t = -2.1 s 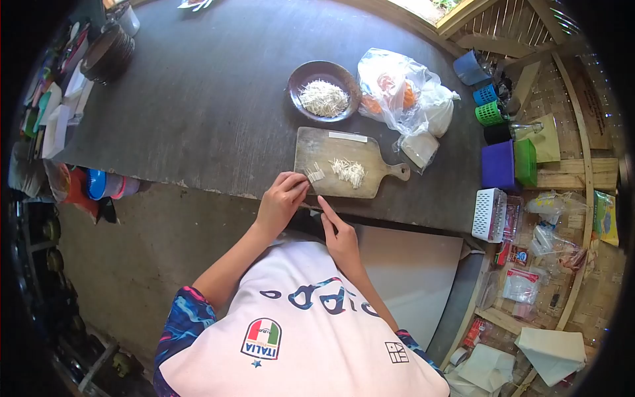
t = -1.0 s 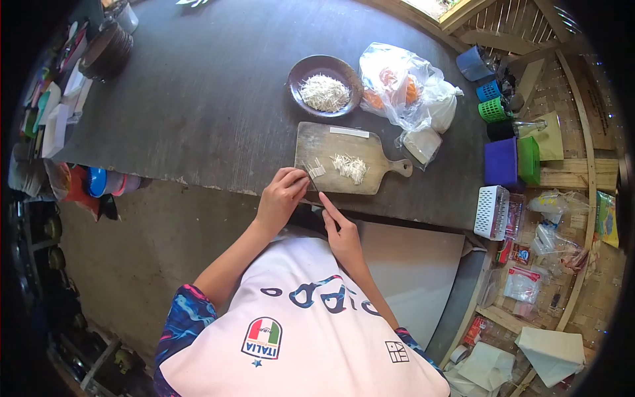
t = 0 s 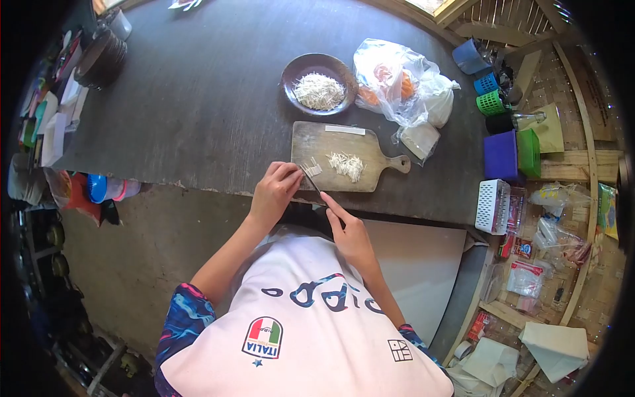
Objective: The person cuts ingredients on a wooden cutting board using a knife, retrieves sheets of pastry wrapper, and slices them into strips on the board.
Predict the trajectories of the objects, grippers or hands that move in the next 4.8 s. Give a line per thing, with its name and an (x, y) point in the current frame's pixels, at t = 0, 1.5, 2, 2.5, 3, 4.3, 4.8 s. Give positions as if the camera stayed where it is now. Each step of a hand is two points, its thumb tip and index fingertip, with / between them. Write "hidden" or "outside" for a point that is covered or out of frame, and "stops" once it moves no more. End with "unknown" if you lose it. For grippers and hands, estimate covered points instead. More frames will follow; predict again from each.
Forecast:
small kitchen knife: (317, 190) (318, 196) (318, 193) (317, 190) (323, 198) (348, 189) (357, 188)
folded pastry wrapper strip: (345, 129) (345, 129) (345, 129) (345, 129) (345, 129) (355, 127) (320, 159)
left hand: (299, 181)/(300, 172) (300, 181)/(300, 173) (299, 181)/(299, 174) (299, 180)/(300, 173) (298, 179)/(299, 171) (347, 134)/(358, 117) (318, 165)/(322, 155)
right hand: (329, 212)/(324, 193) (330, 221)/(325, 200) (328, 217)/(324, 196) (329, 213)/(324, 192) (335, 220)/(330, 200) (352, 213)/(352, 194) (357, 209)/(359, 190)

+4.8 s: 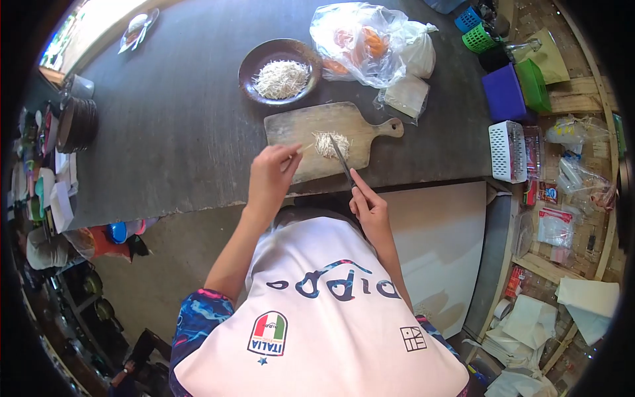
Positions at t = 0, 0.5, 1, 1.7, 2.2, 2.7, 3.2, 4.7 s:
small kitchen knife: (346, 169) (324, 173) (327, 181) (322, 171) (323, 175) (326, 179) (320, 171) (320, 176)
folded pastry wrapper strip: (296, 151) (304, 163) stops
left hand: (296, 157)/(298, 145) (304, 177)/(309, 160) stops
right hand: (351, 191)/(350, 170) (333, 197)/(329, 176) (338, 206)/(333, 184) (332, 196)/(328, 173) (334, 198)/(328, 178) (335, 201)/(330, 181) (331, 196)/(326, 176) (331, 199)/(326, 178)

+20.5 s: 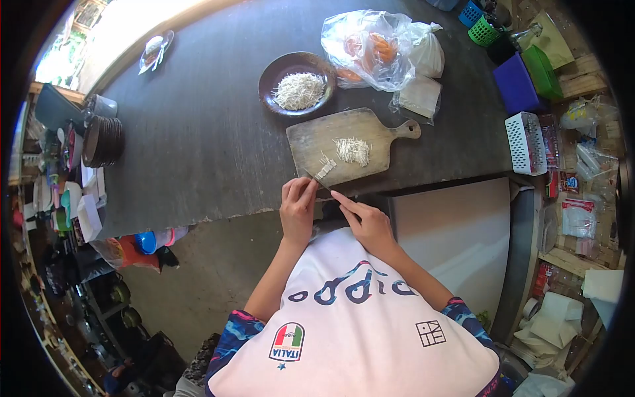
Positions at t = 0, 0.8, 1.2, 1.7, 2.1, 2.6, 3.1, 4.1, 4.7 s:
small kitchen knife: (328, 191) (327, 189) (330, 184) (346, 171) (345, 182) (342, 179) (343, 182) (339, 178) (339, 178)
folded pastry wrapper strip: (316, 180) (316, 180) (315, 179) (321, 170) stops
left hand: (315, 190)/(315, 181) (314, 190)/(315, 182) (314, 188)/(315, 180) (319, 180)/(322, 170) stops
right hand: (342, 211)/(334, 190) (341, 208)/(332, 187) (345, 202)/(338, 184) (355, 191)/(351, 173) (358, 206)/(350, 184) (354, 203)/(347, 180) stops

